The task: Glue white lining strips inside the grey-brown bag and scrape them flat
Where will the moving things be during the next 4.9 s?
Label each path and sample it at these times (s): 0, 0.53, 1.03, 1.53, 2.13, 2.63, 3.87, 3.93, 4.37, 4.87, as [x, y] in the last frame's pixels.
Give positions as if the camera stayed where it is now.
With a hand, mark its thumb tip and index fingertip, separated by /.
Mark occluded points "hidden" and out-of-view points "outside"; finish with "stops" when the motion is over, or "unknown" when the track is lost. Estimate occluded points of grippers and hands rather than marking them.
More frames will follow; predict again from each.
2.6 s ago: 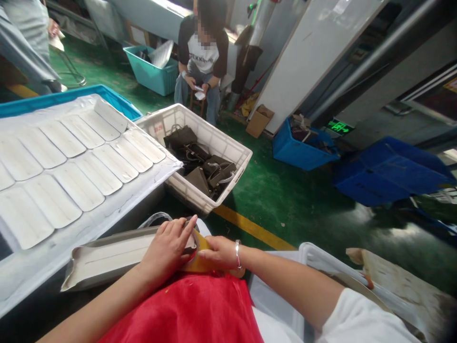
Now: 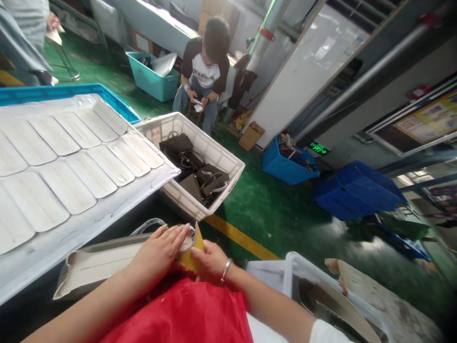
grey-brown bag: [121, 259] [120, 264] [119, 262] [123, 264] [128, 259] [129, 263] [128, 261] [125, 261] [138, 260] [129, 252]
yellow plastic scraper: [193, 252] [209, 235] [213, 226] [216, 219] [215, 209] [215, 202] [192, 226] [185, 226] [140, 235] [83, 218]
left hand: [186, 262]/[189, 230] [180, 262]/[188, 231] [179, 260]/[187, 230] [185, 258]/[188, 229] [189, 259]/[190, 231] [188, 260]/[190, 232] [196, 264]/[190, 229] [194, 270]/[188, 232] [20, 269]/[64, 246] unknown
right hand: [193, 249]/[194, 252] [200, 234]/[195, 227] unknown

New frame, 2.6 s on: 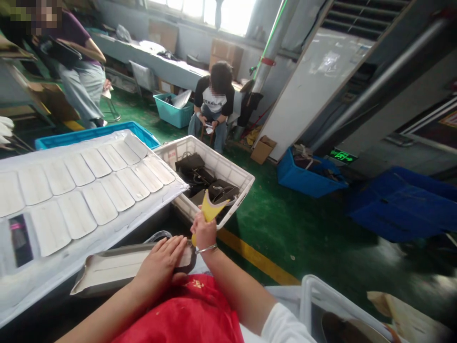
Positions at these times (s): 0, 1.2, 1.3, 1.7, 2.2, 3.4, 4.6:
grey-brown bag: [130, 266] [131, 265] [128, 265] [138, 264] [131, 256] [136, 248] [102, 280]
yellow plastic scraper: [210, 212] [185, 233] [178, 233] [143, 241] [101, 224] [120, 230] [107, 281]
left hand: [184, 270]/[187, 241] [191, 274]/[188, 238] [189, 280]/[186, 241] [52, 261]/[85, 247] unknown
right hand: [198, 212]/[199, 207] [179, 225]/[180, 226] [173, 226]/[176, 230] [139, 237]/[147, 233] [56, 252]/[81, 244] [72, 251]/[98, 247] [99, 274]/[114, 278]

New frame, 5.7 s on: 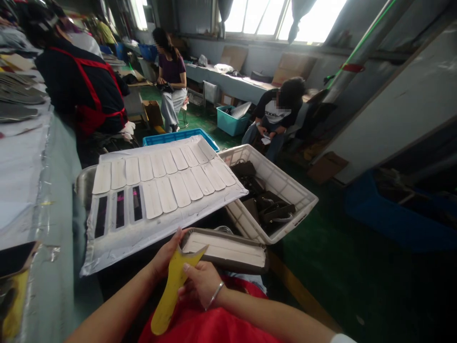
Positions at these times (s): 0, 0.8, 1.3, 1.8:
grey-brown bag: [225, 252] [232, 242] [235, 248] [235, 249]
yellow plastic scraper: [174, 284] [186, 268] [195, 261] [202, 255]
left hand: [182, 229]/[194, 229] [198, 222]/[200, 233] [218, 230]/[210, 236] [216, 217]/[211, 217]
right hand: [182, 264]/[179, 270] [192, 252]/[185, 268] unknown

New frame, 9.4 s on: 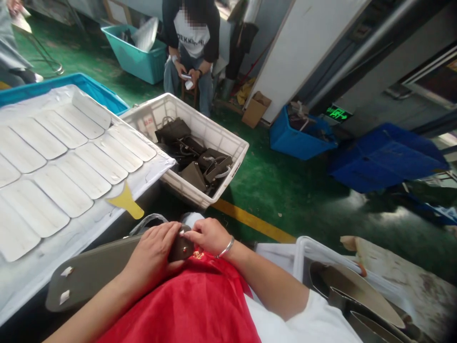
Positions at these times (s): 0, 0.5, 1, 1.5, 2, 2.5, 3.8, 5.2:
left hand: [183, 256]/[181, 227] [187, 254]/[183, 226] [188, 254]/[183, 227] [188, 252]/[182, 225] [180, 256]/[181, 228] [180, 257]/[182, 229] [182, 254]/[179, 226] [78, 285]/[86, 271]
right hand: [183, 235]/[193, 241] [184, 234]/[196, 239] [195, 234]/[202, 239] [190, 238]/[196, 241] [187, 238]/[198, 240] [187, 240]/[197, 244] [188, 243]/[195, 251] [160, 249]/[160, 221]

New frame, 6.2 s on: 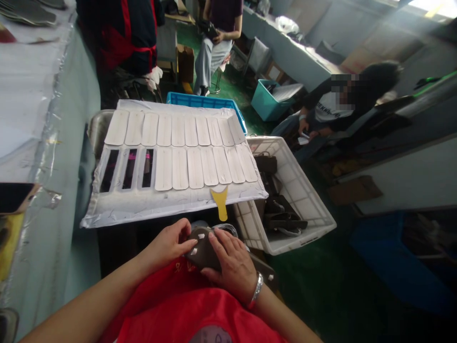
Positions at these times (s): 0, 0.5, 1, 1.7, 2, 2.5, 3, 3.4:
grey-brown bag: [218, 257] [228, 257] [230, 262] [234, 268] [233, 264] [230, 258] [224, 254] [235, 269]
left hand: [197, 240]/[189, 239] [195, 239]/[193, 233] [201, 243]/[203, 230] [197, 246]/[202, 231] [195, 247]/[202, 230] [194, 240]/[192, 235] [197, 240]/[191, 235] [221, 288]/[237, 246]
right hand: [204, 270]/[210, 234] [204, 272]/[205, 238] [196, 272]/[212, 228] [185, 260]/[205, 231] [185, 259]/[204, 230] [187, 258]/[204, 225] [207, 272]/[224, 227] [238, 302]/[251, 250]

